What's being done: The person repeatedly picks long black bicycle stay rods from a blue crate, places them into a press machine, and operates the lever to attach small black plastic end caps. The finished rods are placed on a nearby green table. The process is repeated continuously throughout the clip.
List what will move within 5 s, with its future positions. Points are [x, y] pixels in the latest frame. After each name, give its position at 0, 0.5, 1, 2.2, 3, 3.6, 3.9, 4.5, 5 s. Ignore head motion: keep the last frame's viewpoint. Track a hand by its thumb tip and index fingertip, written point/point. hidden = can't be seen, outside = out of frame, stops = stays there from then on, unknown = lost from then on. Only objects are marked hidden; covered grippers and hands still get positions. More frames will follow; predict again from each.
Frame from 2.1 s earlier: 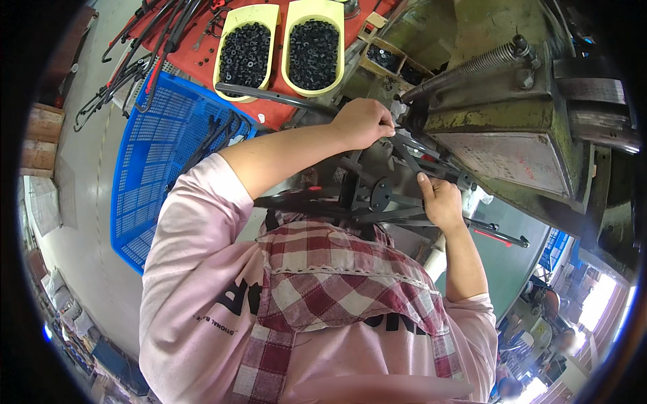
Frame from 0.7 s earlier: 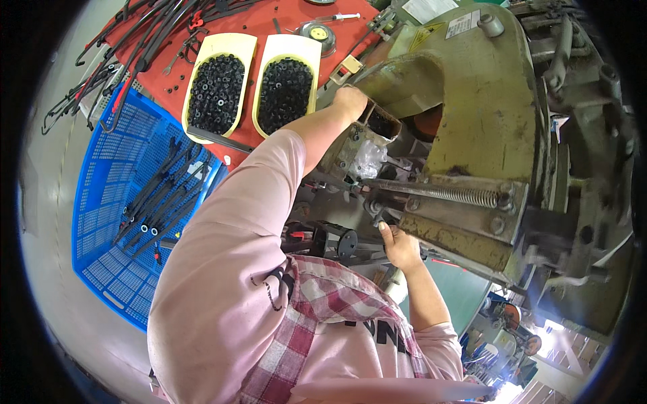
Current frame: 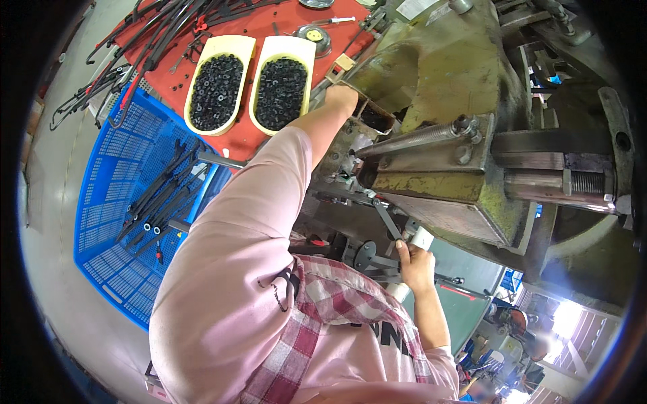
black folding metal frame with round discs and red clips: [362, 237] [365, 240] [357, 232] [358, 229] [362, 234] [369, 241] [391, 240] [393, 242] [388, 241]
left hand: [347, 100]/[346, 101] [349, 97]/[348, 98] [347, 143]/[346, 135] [356, 100]/[354, 102] [347, 177]/[342, 164] [313, 205]/[293, 186] [349, 192]/[343, 163] [364, 178]/[373, 163] [363, 185]/[350, 167]
right hand: [400, 242]/[404, 256] [401, 247]/[406, 264] [392, 240]/[399, 256] [394, 242]/[402, 255] [395, 242]/[401, 257] [407, 253]/[413, 268] [423, 261]/[425, 276] [425, 259]/[427, 272] [424, 256]/[429, 268]

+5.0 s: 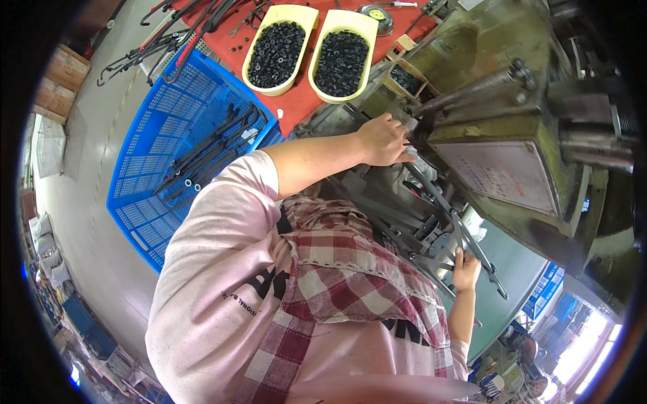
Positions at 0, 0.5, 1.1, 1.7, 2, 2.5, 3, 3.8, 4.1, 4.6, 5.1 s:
black folding metal frame with round discs and red clips: [427, 222] [426, 221] [424, 231] [424, 231] [424, 231] [421, 238] [426, 240] [420, 236] [417, 228] [412, 232] [425, 231]
left hand: [410, 160]/[400, 142] [289, 77]/[290, 71] [327, 89]/[331, 84] [413, 173]/[412, 163] [410, 163]/[409, 158] [354, 208]/[352, 203] [393, 166]/[392, 166] [396, 163]/[397, 139] [350, 248]/[345, 229] [369, 225]/[363, 213] [410, 161]/[400, 151]
right hand: [459, 249]/[461, 263] [477, 203]/[483, 198] [446, 111]/[449, 108] [463, 128]/[469, 126] [465, 151]/[472, 147] [460, 167]/[467, 161] [463, 170]/[470, 162] [411, 156]/[416, 146] [408, 152]/[411, 148] [398, 157]/[408, 152] [428, 174]/[428, 166]

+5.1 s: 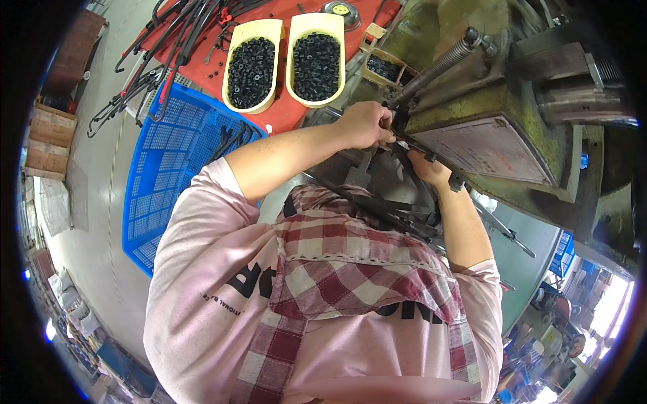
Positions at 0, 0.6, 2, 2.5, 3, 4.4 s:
black folding metal frame with round discs and red clips: [423, 202] [430, 205] [439, 203] [437, 200] [441, 197] hidden
left hand: [393, 141]/[382, 134] [388, 135]/[379, 121] [399, 143]/[393, 167] [398, 142]/[392, 163] [348, 201]/[330, 184] [312, 177]/[309, 171]
right hand: [413, 149]/[412, 142] [417, 245]/[418, 238] [420, 239]/[425, 228] [423, 235]/[431, 231] [434, 235]/[445, 229] [416, 85]/[422, 84]

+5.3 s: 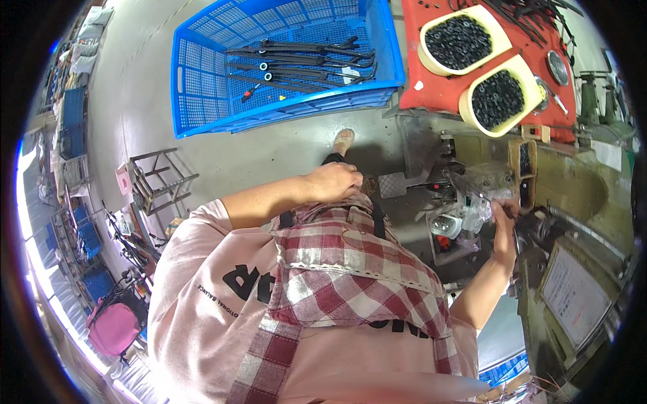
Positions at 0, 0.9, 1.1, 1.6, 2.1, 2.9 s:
folded black tube frame with white ring: [303, 85] [303, 85] [303, 85] [309, 94] [285, 78] [256, 181]
left hand: [354, 192]/[357, 185] [315, 96]/[310, 98] [313, 94]/[312, 104] [317, 100]/[313, 112] [303, 93]/[302, 98] [237, 133]/[234, 126]
right hand: [494, 205]/[497, 204] [367, 101]/[371, 99] [366, 99]/[370, 100] [364, 94]/[370, 97] [333, 83]/[338, 70] [348, 239]/[346, 214]

